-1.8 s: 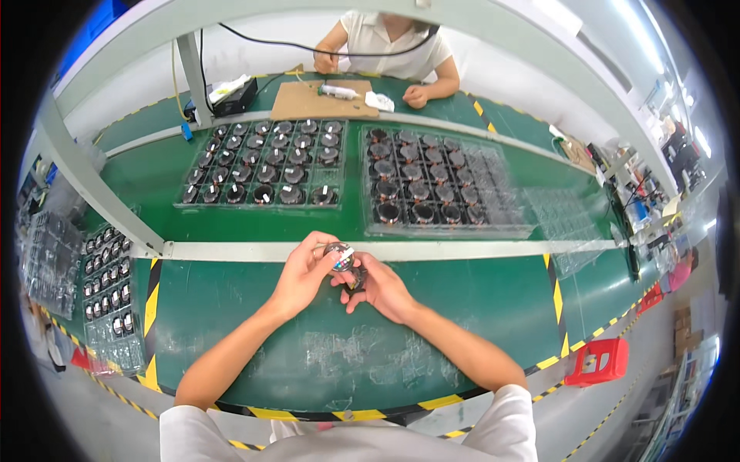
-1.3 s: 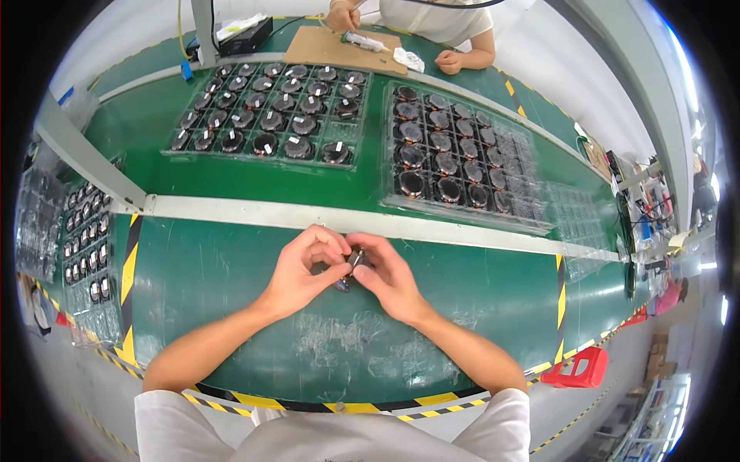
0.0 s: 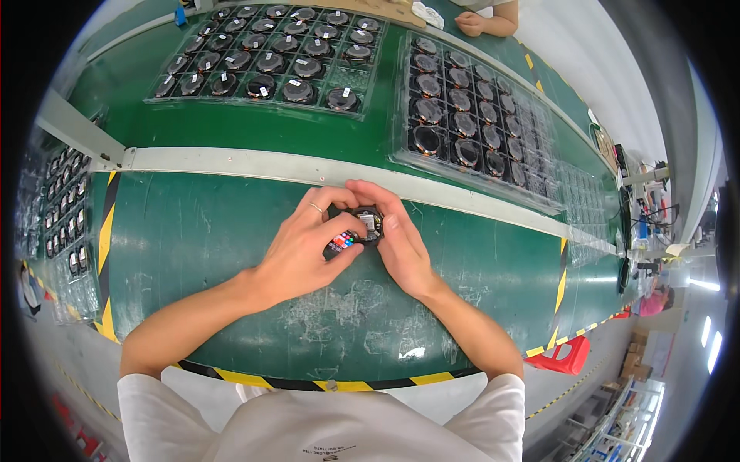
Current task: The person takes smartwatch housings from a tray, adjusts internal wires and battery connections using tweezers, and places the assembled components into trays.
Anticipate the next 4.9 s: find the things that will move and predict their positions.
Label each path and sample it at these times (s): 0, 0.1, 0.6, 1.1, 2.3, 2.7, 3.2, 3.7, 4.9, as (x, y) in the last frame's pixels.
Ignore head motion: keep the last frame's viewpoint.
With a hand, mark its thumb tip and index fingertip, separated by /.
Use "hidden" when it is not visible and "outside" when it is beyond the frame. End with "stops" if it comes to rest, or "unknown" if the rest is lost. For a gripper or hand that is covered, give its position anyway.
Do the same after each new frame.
round black smartwatch housing with battery: (368, 224) (367, 225) (366, 225) (366, 226) (359, 222) (359, 219) (365, 210) (383, 210) (388, 183)
round smartwatch display cover: (341, 241) (341, 242) (343, 244) (341, 245) (326, 244) stops
left hand: (357, 249)/(357, 235) (355, 249)/(355, 236) (360, 252)/(355, 236) (357, 252)/(352, 238) (348, 247)/(357, 201) (348, 242)/(360, 198) (371, 240)/(355, 193) (388, 232)/(376, 195) (393, 202)/(377, 166)
right hand: (391, 213)/(358, 184) (388, 215)/(357, 183) (394, 209)/(356, 178) (390, 215)/(354, 182) (373, 220)/(358, 186) (373, 220)/(358, 185) (414, 187)/(407, 166) (273, 69)/(271, 65) outside

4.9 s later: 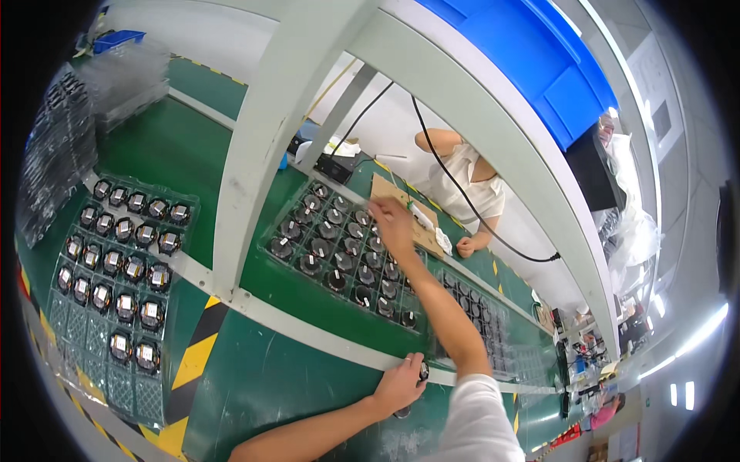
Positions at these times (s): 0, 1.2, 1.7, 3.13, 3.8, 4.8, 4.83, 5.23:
round black smartwatch housing with battery: (423, 371) (415, 379) (415, 394) (416, 400) (421, 399) (417, 402) stops
metal tweezers: hidden hidden hidden (390, 315) (398, 314) (418, 404) stops
thin silver pick tool: hidden (432, 379) (434, 383) (458, 317) hidden hidden hidden hidden
left hand: (424, 382)/(418, 360) (407, 393)/(418, 369) (403, 408)/(420, 382) (411, 413)/(417, 391) (416, 411)/(422, 388) (406, 415)/(419, 390) stops
right hand: (372, 206)/(372, 202) (439, 383)/(438, 374) (436, 392)/(438, 380) (461, 327)/(463, 316) (411, 319)/(405, 311) (425, 405)/(428, 397) stops

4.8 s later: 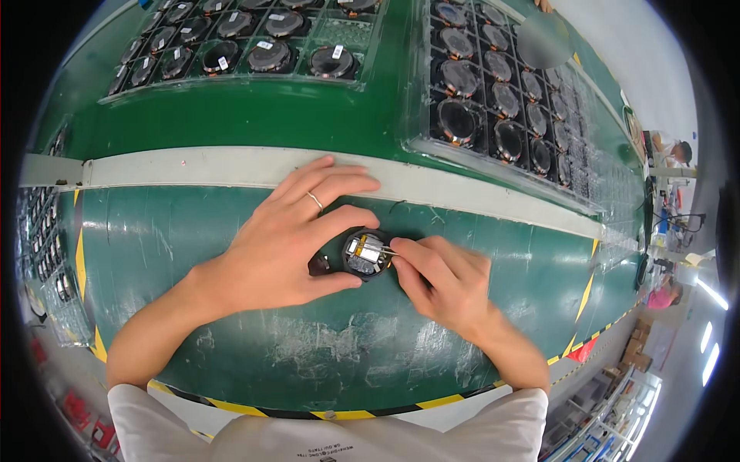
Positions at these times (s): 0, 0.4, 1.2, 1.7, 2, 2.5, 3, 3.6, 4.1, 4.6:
metal tweezers: (391, 252) (390, 249) (386, 250) (386, 254) (387, 255) (386, 254) (374, 258) (380, 256) (384, 258) (412, 248)
right hand: (402, 255)/(398, 242) (402, 256)/(400, 244) (405, 258)/(398, 244) (398, 260)/(394, 246) (396, 260)/(393, 247) (396, 259)/(391, 245) (395, 270)/(376, 249) (405, 275)/(383, 250) (403, 272)/(383, 259) (410, 263)/(391, 241)

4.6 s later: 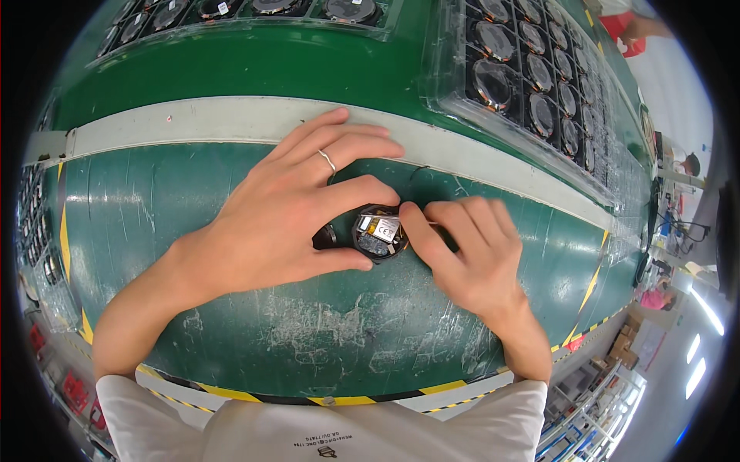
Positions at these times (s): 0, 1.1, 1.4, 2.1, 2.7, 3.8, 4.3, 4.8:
metal tweezers: (428, 222) (398, 225) (429, 239) (420, 241) (427, 252) (417, 231) (404, 244) (394, 232)
right hand: (425, 238)/(408, 213) (420, 245)/(399, 216) (430, 240)/(411, 217) (442, 238)/(424, 232) (430, 276)/(410, 244) (440, 238)/(427, 220) (419, 256)/(401, 234) (395, 244)/(409, 230)

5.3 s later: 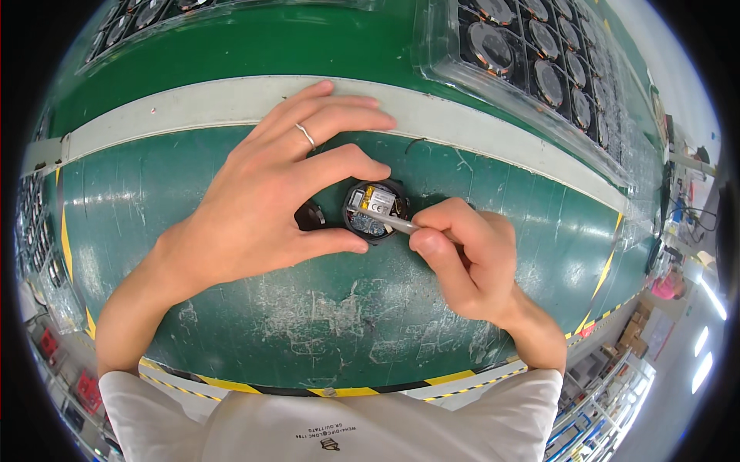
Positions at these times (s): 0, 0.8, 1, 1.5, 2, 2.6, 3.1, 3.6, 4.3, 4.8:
metal tweezers: (402, 224) (401, 214) (398, 215) (397, 215) (393, 223) (403, 220) (432, 197) (442, 178) (458, 170) (405, 212)
right hand: (407, 234)/(414, 232) (406, 220)/(416, 223) (401, 225)/(419, 233) (400, 226)/(421, 233) (401, 235)/(415, 234) (407, 227)/(424, 224) (449, 206)/(458, 216) (465, 181)/(470, 209) (464, 186)/(461, 180) (417, 217)/(423, 205)

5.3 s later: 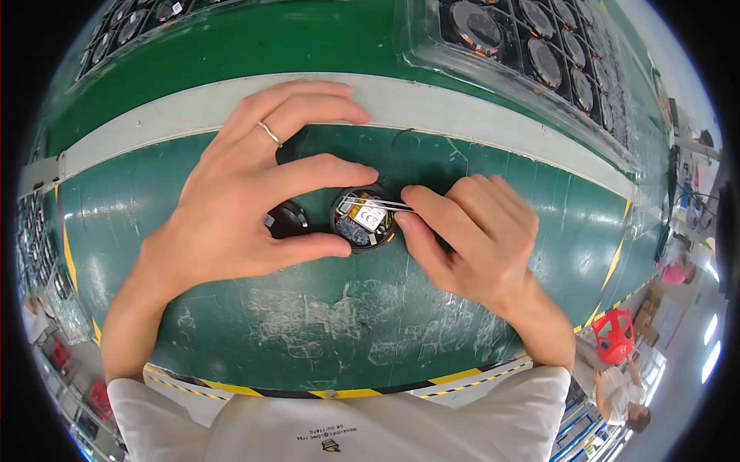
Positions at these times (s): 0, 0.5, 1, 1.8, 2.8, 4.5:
round black smartwatch housing with battery: (365, 216) (362, 234) (360, 234) (361, 229) (360, 230) hidden
metal tweezers: (395, 206) (391, 211) (387, 210) (396, 206) (386, 212) (388, 224)
left hand: (330, 248)/(361, 180) (320, 265)/(358, 197) (327, 270)/(359, 194) (331, 264)/(366, 188) (330, 268)/(362, 193) unknown
right hand: (405, 209)/(417, 199) (416, 214)/(422, 207) (409, 212)/(413, 196) (417, 211)/(421, 194) (397, 217)/(409, 202) (397, 226)/(423, 233)

